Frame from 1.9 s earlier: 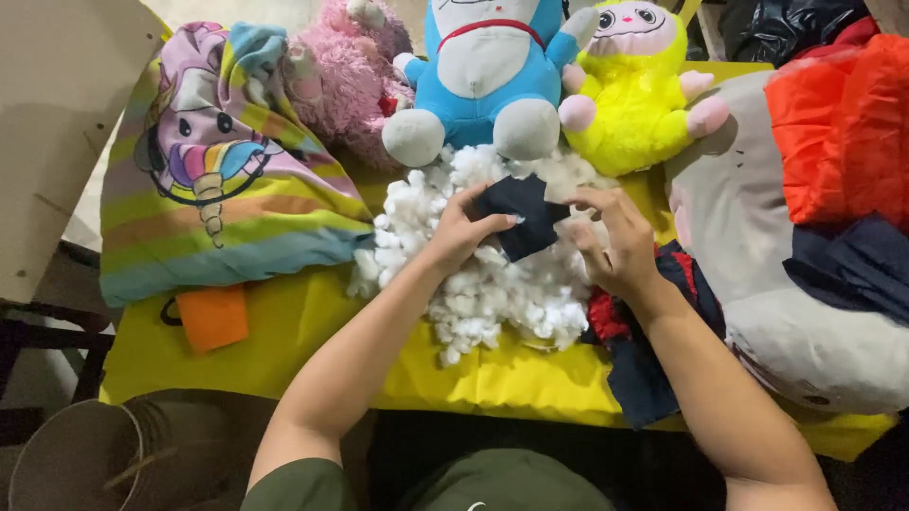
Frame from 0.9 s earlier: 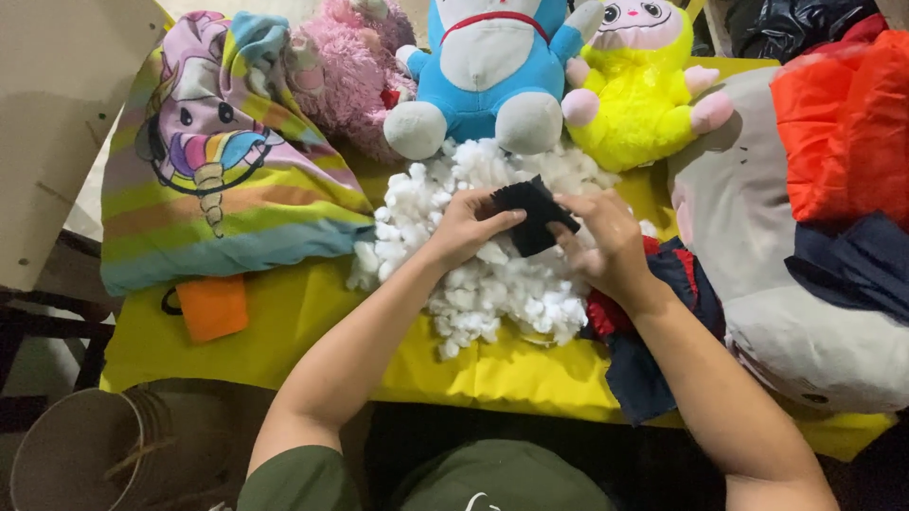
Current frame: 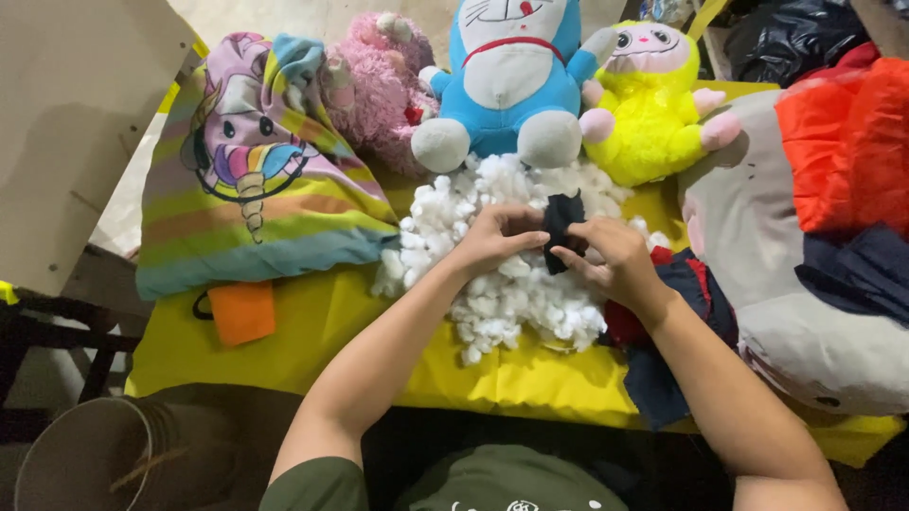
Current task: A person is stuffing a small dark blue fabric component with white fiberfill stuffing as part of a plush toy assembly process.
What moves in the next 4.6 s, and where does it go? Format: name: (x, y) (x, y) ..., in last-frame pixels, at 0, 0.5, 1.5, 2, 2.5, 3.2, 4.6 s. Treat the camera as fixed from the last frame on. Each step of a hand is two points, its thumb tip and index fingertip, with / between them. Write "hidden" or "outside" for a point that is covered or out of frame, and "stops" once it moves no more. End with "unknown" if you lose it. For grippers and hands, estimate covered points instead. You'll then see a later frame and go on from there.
small dark blue fabric pouch: (562, 227) (560, 222) (566, 228) (568, 226) (567, 225) (563, 223) (581, 239)
left hand: (547, 235)/(546, 225) (547, 227)/(541, 218) (551, 227)/(540, 229) (551, 229)/(542, 226) (551, 229)/(541, 226) (548, 223)/(547, 221) (560, 237)/(568, 221)

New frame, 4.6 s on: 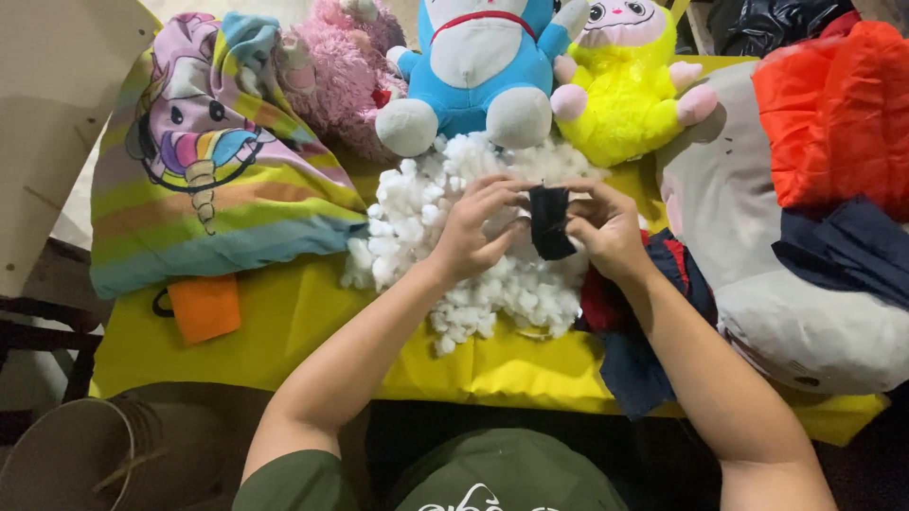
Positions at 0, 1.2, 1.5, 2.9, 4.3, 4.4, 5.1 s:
small dark blue fabric pouch: (550, 221) (525, 216) (523, 213) (536, 218) (552, 188) (541, 194) (529, 194)
left hand: (528, 220)/(535, 203) (518, 207)/(512, 177) (514, 192)/(510, 171) (532, 208)/(541, 197) (538, 214)/(533, 187) (543, 222)/(539, 197) (525, 216)/(523, 215)
right hand: (553, 217)/(554, 179) (549, 210)/(549, 200) (549, 202)/(545, 198) (560, 207)/(562, 198) (585, 184)/(590, 178) (560, 206)/(566, 200) (542, 217)/(532, 221)

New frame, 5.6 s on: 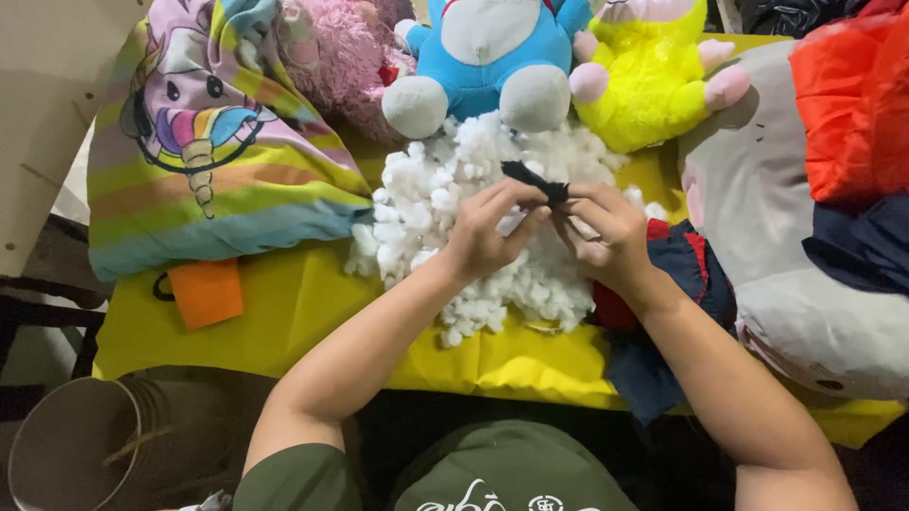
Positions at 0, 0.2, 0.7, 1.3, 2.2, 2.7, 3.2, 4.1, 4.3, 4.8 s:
small dark blue fabric pouch: (538, 183) (544, 189) (544, 195) (545, 208) (550, 210) (556, 212) (566, 204) (557, 219) stops
left hand: (547, 207)/(550, 199) (535, 190)/(525, 140) (526, 192)/(540, 187) (541, 214)/(543, 204) (545, 211)/(549, 203) (552, 217)/(557, 207) (537, 219)/(570, 192) (542, 210)/(552, 175) (533, 192)/(532, 172) (569, 237)/(562, 175)
right hand: (550, 209)/(555, 214) (562, 211)/(562, 211) (569, 196)/(563, 200) (547, 221)/(555, 214) (547, 221)/(554, 217) (571, 211)/(567, 219) (562, 205)/(554, 199) (563, 205)/(552, 209) (564, 203)/(553, 212) (568, 209)/(563, 226)

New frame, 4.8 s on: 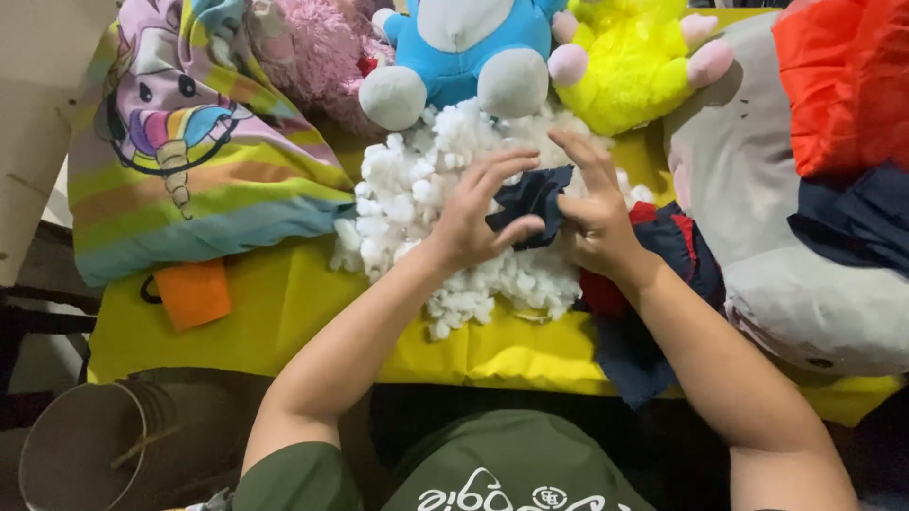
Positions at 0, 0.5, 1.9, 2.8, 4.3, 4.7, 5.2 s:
small dark blue fabric pouch: (534, 204) (531, 209) (515, 193) (513, 208) (526, 203) stops
left hand: (550, 222)/(540, 159) (543, 208)/(556, 180) (516, 177)/(524, 175) (521, 188)/(528, 184) (531, 204)/(526, 189) (530, 204)/(533, 188) (528, 214)/(530, 179)
right hand: (549, 194)/(545, 212) (546, 193)/(537, 206) (552, 190)/(546, 165) (548, 204)/(536, 191) (534, 219)/(535, 211) (530, 220)/(534, 222) (544, 212)/(546, 214)

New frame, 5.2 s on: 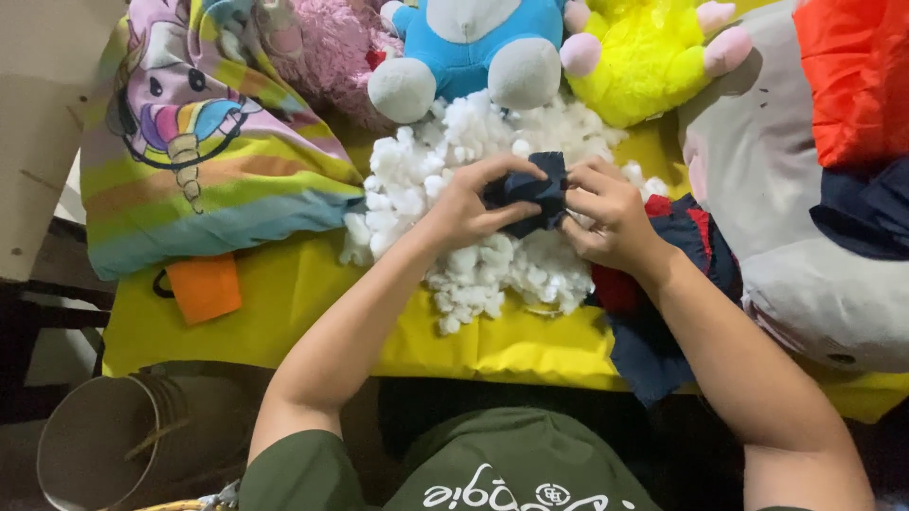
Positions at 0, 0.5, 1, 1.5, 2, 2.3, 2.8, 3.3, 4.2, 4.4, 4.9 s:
small dark blue fabric pouch: (533, 193) (508, 172) (501, 180) (513, 188) (517, 192) (517, 193) (503, 170) (506, 178) (515, 187) stops
left hand: (540, 206)/(543, 171) (516, 171)/(512, 161) (512, 177)/(507, 168) (521, 200)/(516, 171) (526, 201)/(525, 172) (527, 199)/(528, 176) (505, 169)/(503, 149) (510, 178)/(502, 159) (522, 193)/(513, 175) (523, 192)/(517, 176) (529, 195)/(527, 172)
right hand: (556, 205)/(558, 207) (629, 170)/(651, 139) (549, 179)/(551, 165) (563, 179)/(580, 165) (552, 187)/(543, 181) (548, 210)/(535, 191) (554, 179)/(549, 156) (548, 176)/(548, 170) (560, 180)/(568, 173) (560, 180)/(561, 163) (555, 180)/(556, 157)

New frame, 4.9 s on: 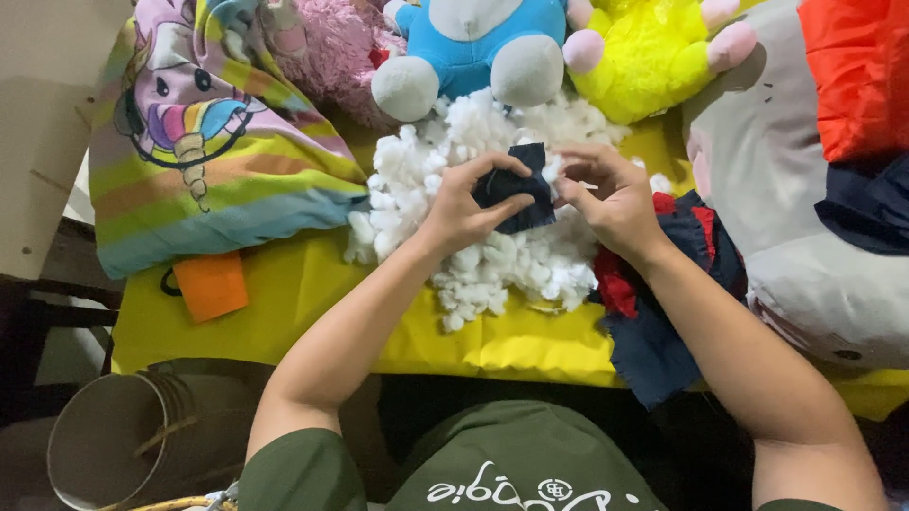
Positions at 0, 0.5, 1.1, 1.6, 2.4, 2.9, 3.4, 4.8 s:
tuft of white fiberfill: (552, 173) (551, 184) (551, 186) (529, 192) hidden hidden hidden hidden
right hand: (556, 178)/(557, 154) (553, 186)/(553, 174) (546, 193)/(553, 181) (550, 203)/(533, 193) (555, 198)/(542, 188) (553, 189)/(547, 177) (539, 218)/(532, 198) (555, 181)/(565, 174)

